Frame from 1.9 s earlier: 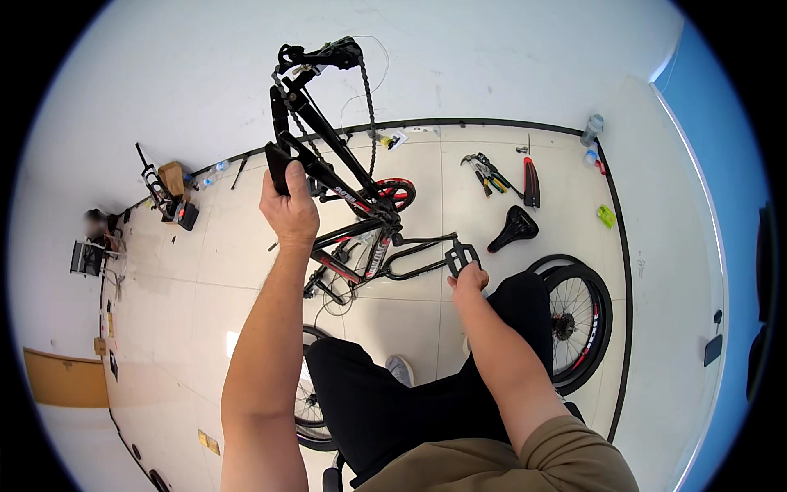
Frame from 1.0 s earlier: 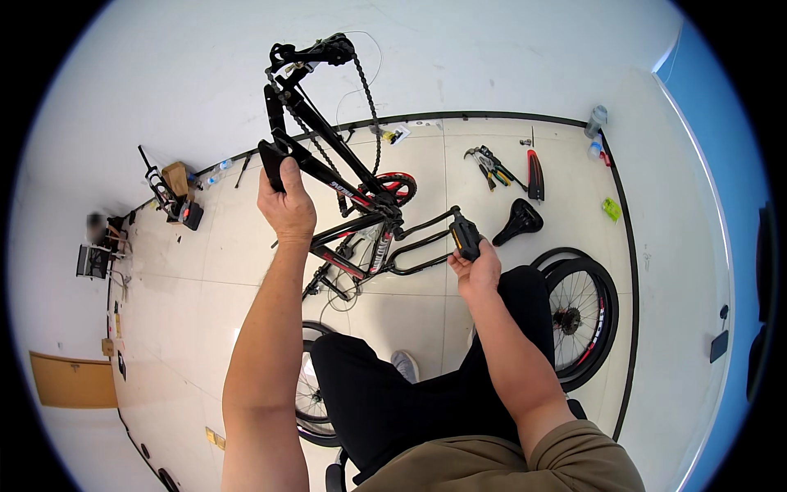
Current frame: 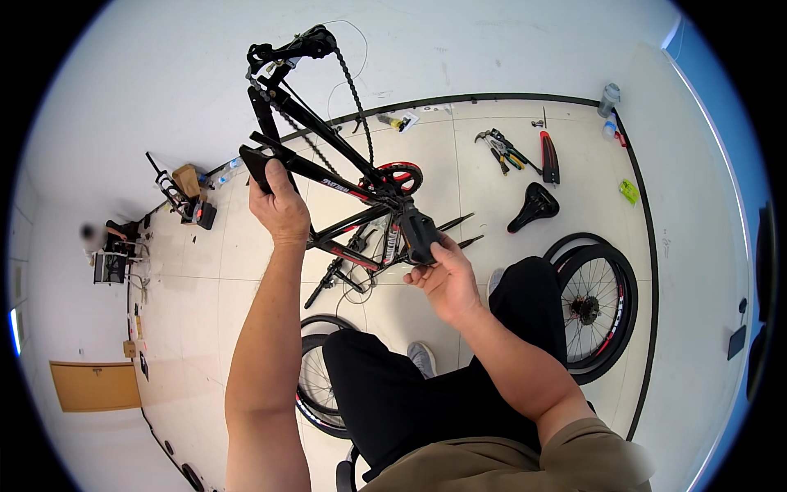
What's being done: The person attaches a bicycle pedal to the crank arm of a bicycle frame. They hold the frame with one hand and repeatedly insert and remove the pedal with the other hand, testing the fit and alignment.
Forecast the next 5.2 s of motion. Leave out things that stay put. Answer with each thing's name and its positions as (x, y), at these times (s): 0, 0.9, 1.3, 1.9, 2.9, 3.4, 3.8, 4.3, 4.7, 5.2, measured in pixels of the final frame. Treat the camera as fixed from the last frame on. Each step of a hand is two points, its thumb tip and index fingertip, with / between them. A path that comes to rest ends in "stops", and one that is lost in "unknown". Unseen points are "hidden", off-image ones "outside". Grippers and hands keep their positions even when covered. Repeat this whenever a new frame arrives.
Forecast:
black and red bicycle frame: (364, 194) (364, 195) (363, 195) (363, 196) (363, 195) (356, 196) (354, 198) (348, 201) (351, 200) (361, 204)
black bicycle pedal: (419, 236) (362, 263) (351, 273) (361, 286) (430, 272) (470, 251) (488, 233) (438, 231) (367, 267) (362, 284)
black bicycle pedal: hidden (417, 170) (425, 157) (431, 132) (359, 122) (331, 152) (340, 159) (356, 171) (375, 185) (423, 139)
left hand: (272, 161)/(282, 168) (269, 159)/(281, 176) (271, 160)/(281, 164) (273, 160)/(285, 168) (272, 161)/(282, 167) (283, 154)/(288, 158) (295, 149)/(296, 160) (300, 146)/(298, 157) (305, 146)/(299, 159) (289, 152)/(294, 163)
right hand: (437, 240)/(428, 234) (369, 277)/(383, 257) (355, 288)/(372, 265) (363, 299)/(379, 277) (433, 278)/(437, 277) (477, 259)/(477, 255) (496, 236)/(497, 239) (451, 234)/(446, 238) (371, 272)/(374, 273) (365, 288)/(368, 291)

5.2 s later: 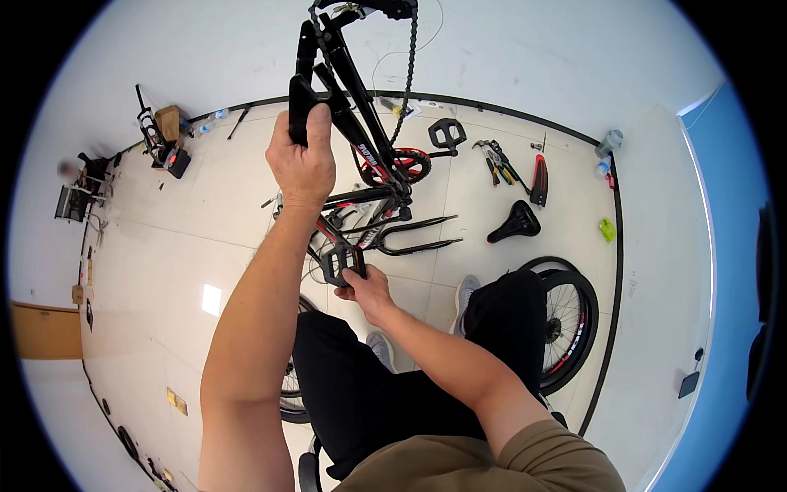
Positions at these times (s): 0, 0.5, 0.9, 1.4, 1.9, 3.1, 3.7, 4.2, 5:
black and red bicycle frame: (384, 182) (380, 173) (377, 172) (379, 171) (380, 173) (366, 180) (375, 170) (378, 171) (371, 163)
black bicycle pedal: (343, 264) (378, 270) (434, 258) (477, 241) (470, 227) hidden (405, 265) (450, 253) (425, 230)
black bicycle pedal: (446, 133) (419, 102) hidden hidden hidden (439, 125) (397, 95) hidden hidden
left hand: (324, 105)/(319, 119) (314, 110)/(313, 122) (317, 111)/(312, 123) (344, 102)/(326, 117) (335, 104)/(321, 115) (355, 96)/(334, 114) (330, 105)/(316, 117) (310, 110)/(307, 121) (329, 114)/(318, 127)
right hand: (346, 270)/(348, 273) (380, 275)/(381, 275) (442, 266)/(443, 266) (488, 245)/(484, 252) (484, 231)/(478, 236) (357, 270)/(362, 273) (408, 270)/(410, 272) (461, 257)/(460, 257) (443, 232)/(436, 238)

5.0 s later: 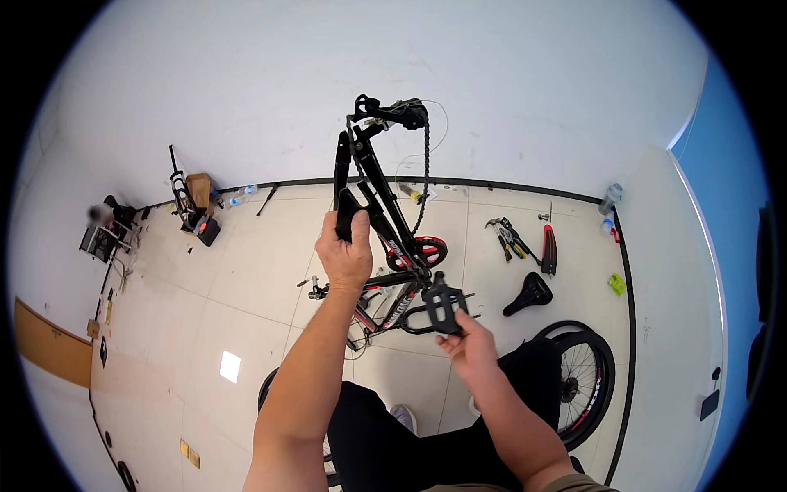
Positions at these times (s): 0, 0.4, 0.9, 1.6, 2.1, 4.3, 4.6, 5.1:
black bicycle pedal: (445, 309) (378, 331) (377, 347) (467, 330) (504, 309) (512, 340) stops
black bicycle pedal: hidden (447, 239) (453, 202) hidden hidden (428, 197) (430, 194) (465, 221)
left hand: (363, 211)/(353, 221) (361, 209)/(352, 221) (348, 209)/(346, 216) (359, 202)/(352, 210) (381, 198)/(366, 206) (358, 190)/(349, 190) (350, 189)/(342, 190) (355, 186)/(348, 197)
right hand: (460, 309)/(455, 315) (385, 332)/(383, 338) (381, 351)/(383, 354) (469, 335)/(469, 334) (502, 316)/(503, 317) (473, 360)/(472, 359) (431, 361)/(430, 356) (427, 353)/(424, 348)

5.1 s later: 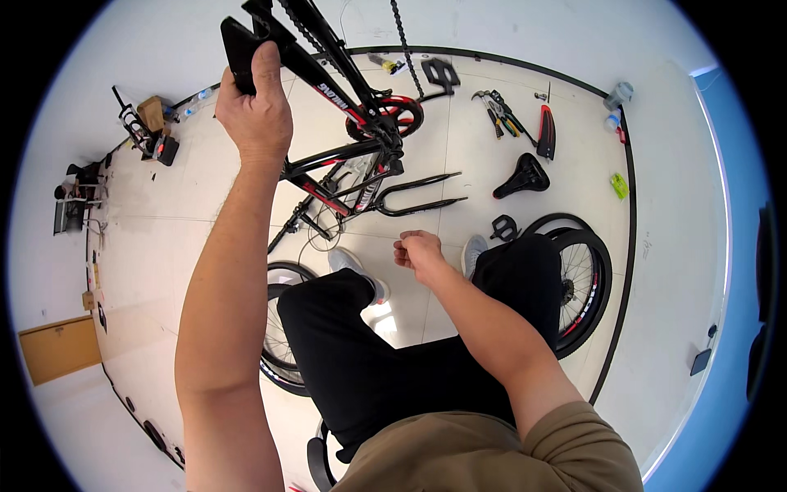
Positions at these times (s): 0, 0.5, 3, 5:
black and red bicycle frame: (357, 119) (363, 125) (323, 160) (382, 117)
black bicycle pedal: (504, 228) (504, 228) (500, 234) (545, 277)
black bicycle pedal: (439, 74) hidden (390, 121) hidden
left hand: (267, 44)/(269, 63) (265, 55)/(267, 70) (154, 98)/(155, 119) (315, 104)/(300, 90)
right hand: (404, 243)/(401, 236) (402, 243)/(397, 235) (498, 232)/(501, 239) (534, 267)/(531, 232)

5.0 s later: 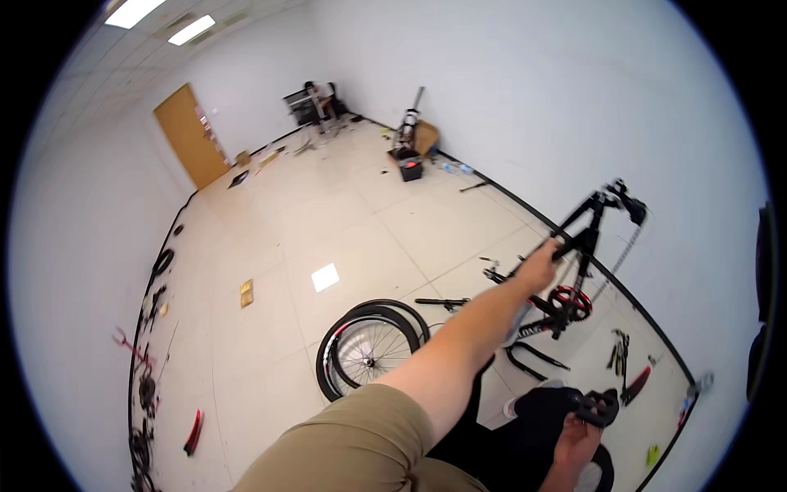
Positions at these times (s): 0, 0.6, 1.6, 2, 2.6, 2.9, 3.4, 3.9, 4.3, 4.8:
black and red bicycle frame: (571, 285) (561, 266) (556, 273) (559, 272) (558, 264) stops
black bicycle pedal: (595, 408) (586, 404) (557, 407) (570, 389) (569, 362) (563, 337) (562, 326) (555, 325) stops
left hand: (551, 252)/(549, 239) (557, 268)/(555, 253) (517, 305)/(511, 287) (552, 316)/(551, 299) (552, 314)/(560, 301) (546, 315)/(556, 299) (545, 316)/(555, 296) stops
right hand: (591, 405)/(599, 390) (589, 415)/(589, 396) (554, 411)/(563, 405) (568, 393)/(575, 384) (568, 366)/(573, 362) (559, 343)/(564, 340) (556, 332)/(562, 329) (549, 340)/(557, 325) (548, 337)/(558, 322) (559, 329)/(555, 321)

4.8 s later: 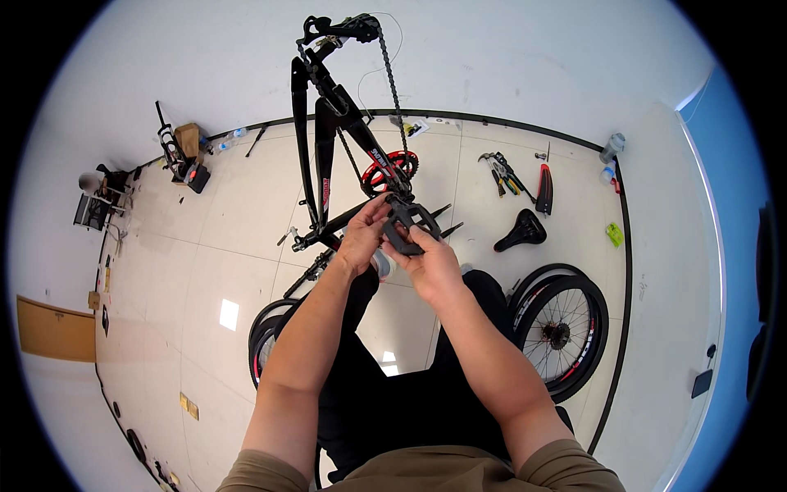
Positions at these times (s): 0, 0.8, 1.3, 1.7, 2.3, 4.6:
right hand: (415, 227)/(406, 220) (435, 235)/(421, 237) (423, 247)/(421, 237) (433, 242)/(413, 242) (430, 243)/(400, 250) (420, 245)/(409, 239)

